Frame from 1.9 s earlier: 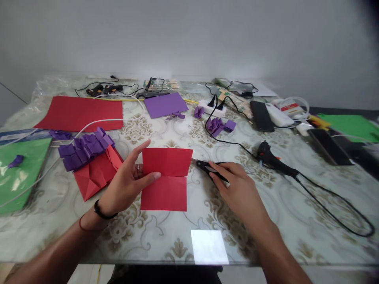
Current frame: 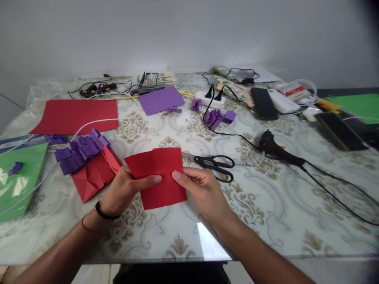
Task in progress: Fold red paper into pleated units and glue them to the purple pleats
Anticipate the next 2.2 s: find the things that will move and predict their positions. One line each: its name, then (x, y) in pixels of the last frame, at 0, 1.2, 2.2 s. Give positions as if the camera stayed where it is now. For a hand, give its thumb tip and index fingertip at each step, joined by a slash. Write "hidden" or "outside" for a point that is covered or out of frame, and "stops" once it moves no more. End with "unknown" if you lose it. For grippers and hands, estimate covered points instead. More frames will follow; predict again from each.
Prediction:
folded red paper sheet: (160, 178) (159, 181) (169, 214)
left hand: (162, 176)/(161, 167) (161, 178)/(162, 175) (148, 184)/(157, 176)

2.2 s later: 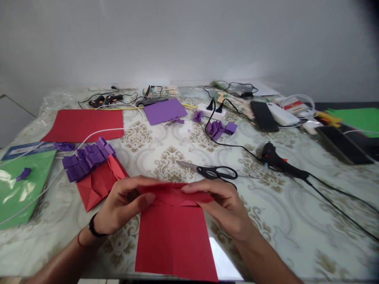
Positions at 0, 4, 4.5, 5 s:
folded red paper sheet: (175, 225) (170, 198) (170, 202) (178, 211)
right hand: (192, 192)/(180, 192) (179, 194)/(179, 182) (179, 193)/(176, 190) (190, 197)/(184, 195)

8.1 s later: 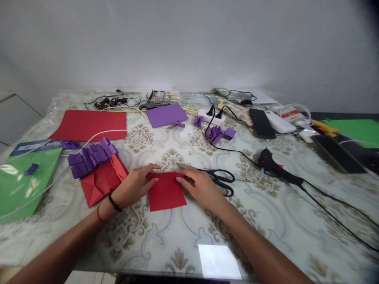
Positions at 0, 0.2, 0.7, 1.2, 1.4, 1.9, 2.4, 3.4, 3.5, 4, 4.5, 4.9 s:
folded red paper sheet: (166, 190) (164, 187) (167, 188) (163, 208) stops
black-handled scissors: (213, 177) (213, 177) (202, 173) (207, 178) stops
clear plastic ruler: (249, 181) (249, 181) (250, 183) (251, 185) (239, 162) (199, 212) (190, 207) (196, 207) (198, 205) (193, 203) (183, 209) (180, 198)
left hand: (153, 177)/(160, 167) (152, 175)/(155, 161) (161, 194)/(172, 179) (158, 208)/(176, 196) (158, 211)/(176, 198) (161, 213)/(174, 192) (161, 216)/(172, 206) (162, 214)/(169, 205) (162, 213)/(169, 205) (172, 214)/(171, 192) (172, 195)/(170, 202) (168, 183)/(164, 186)
right hand: (178, 178)/(175, 179) (178, 179)/(176, 174) (208, 174)/(199, 174) (238, 181)/(235, 174) (247, 177)/(236, 157) (213, 222)/(191, 205) (206, 216)/(178, 207) (200, 211)/(182, 209) (204, 212)/(185, 209) (196, 204)/(189, 216) (182, 203)/(182, 228) (177, 192)/(175, 216)

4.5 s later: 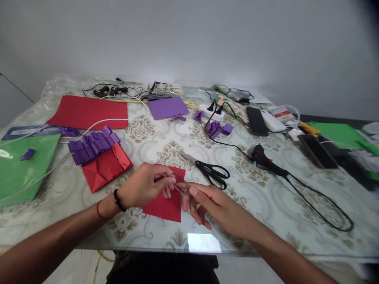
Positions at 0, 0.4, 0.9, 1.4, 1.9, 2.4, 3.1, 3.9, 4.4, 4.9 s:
folded red paper sheet: (166, 196) (166, 196) (166, 196) (166, 196) (166, 196) (166, 196) (166, 196) (167, 185) stops
clear plastic ruler: (188, 192) (186, 181) (180, 176) (177, 167) (176, 167) (177, 161) (176, 157) (202, 183) (207, 184) (199, 191)
left hand: (177, 180)/(175, 187) (174, 169)/(169, 173) (164, 165)/(159, 168) (164, 158)/(161, 159) (160, 158)/(156, 161) (162, 153)/(160, 145) (157, 149)/(160, 152) (163, 208)/(167, 192) (162, 202)/(165, 185) (166, 195)/(167, 183)
right hand: (187, 187)/(185, 209) (184, 177)/(180, 198) (176, 171)/(174, 191) (172, 162)/(171, 183) (168, 162)/(169, 182) (172, 157)/(168, 176) (174, 156)/(161, 160) (202, 186)/(186, 172) (209, 186)/(194, 174) (203, 199)/(187, 182)

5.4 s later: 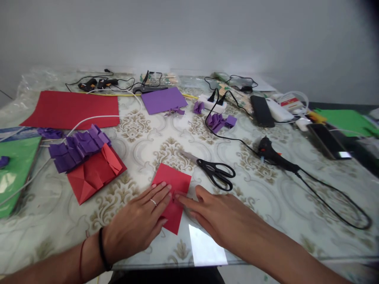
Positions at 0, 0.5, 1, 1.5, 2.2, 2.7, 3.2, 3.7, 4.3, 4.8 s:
folded red paper sheet: (169, 197) (169, 197) (169, 197) (164, 207) (161, 203) (161, 203) (164, 198) (164, 199) (164, 200) (160, 203)
clear plastic ruler: (194, 204) (193, 204) (202, 210) (206, 201) (192, 205) (204, 222) (217, 215) (191, 204) (214, 181) (260, 169)
left hand: (165, 214)/(173, 195) (164, 215)/(174, 195) (162, 214)/(172, 195) (174, 221)/(173, 203) (170, 232)/(179, 201) (172, 233)/(179, 198) (146, 220)/(177, 213) (164, 216)/(174, 209) (164, 214)/(175, 203) (155, 190)/(162, 172)
right hand: (196, 209)/(177, 200) (207, 215)/(179, 201) (219, 222)/(186, 203) (217, 207)/(193, 191) (204, 222)/(177, 195) (229, 259)/(190, 214) (251, 230)/(202, 213) (189, 210)/(177, 211) (217, 180)/(200, 174) (250, 164)/(245, 155)

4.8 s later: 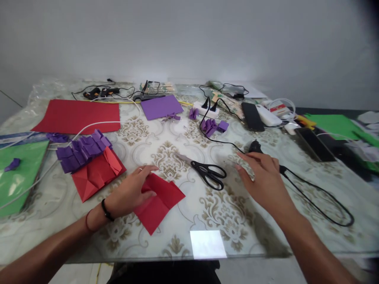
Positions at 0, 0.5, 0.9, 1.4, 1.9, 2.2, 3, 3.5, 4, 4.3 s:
folded red paper sheet: (156, 201) (164, 207) (163, 208) (164, 208) (163, 205) (164, 205) (169, 188) (161, 198) (160, 193) (161, 185)
left hand: (152, 189)/(159, 172) (142, 201)/(158, 202) (149, 219)/(160, 209) (153, 197)/(157, 197) (152, 191)/(154, 175) (151, 194)/(155, 188) (149, 187)/(137, 169) (151, 191)/(146, 196) (144, 183)/(141, 182) (151, 175)/(141, 181)
right hand: (238, 165)/(235, 157) (184, 206)/(172, 207) (177, 220)/(169, 211) (176, 203)/(172, 194) (175, 191)/(174, 180) (176, 191)/(173, 187) (178, 191)/(179, 191) (174, 189)/(173, 193) (180, 185)/(184, 193) (178, 188)/(181, 190)

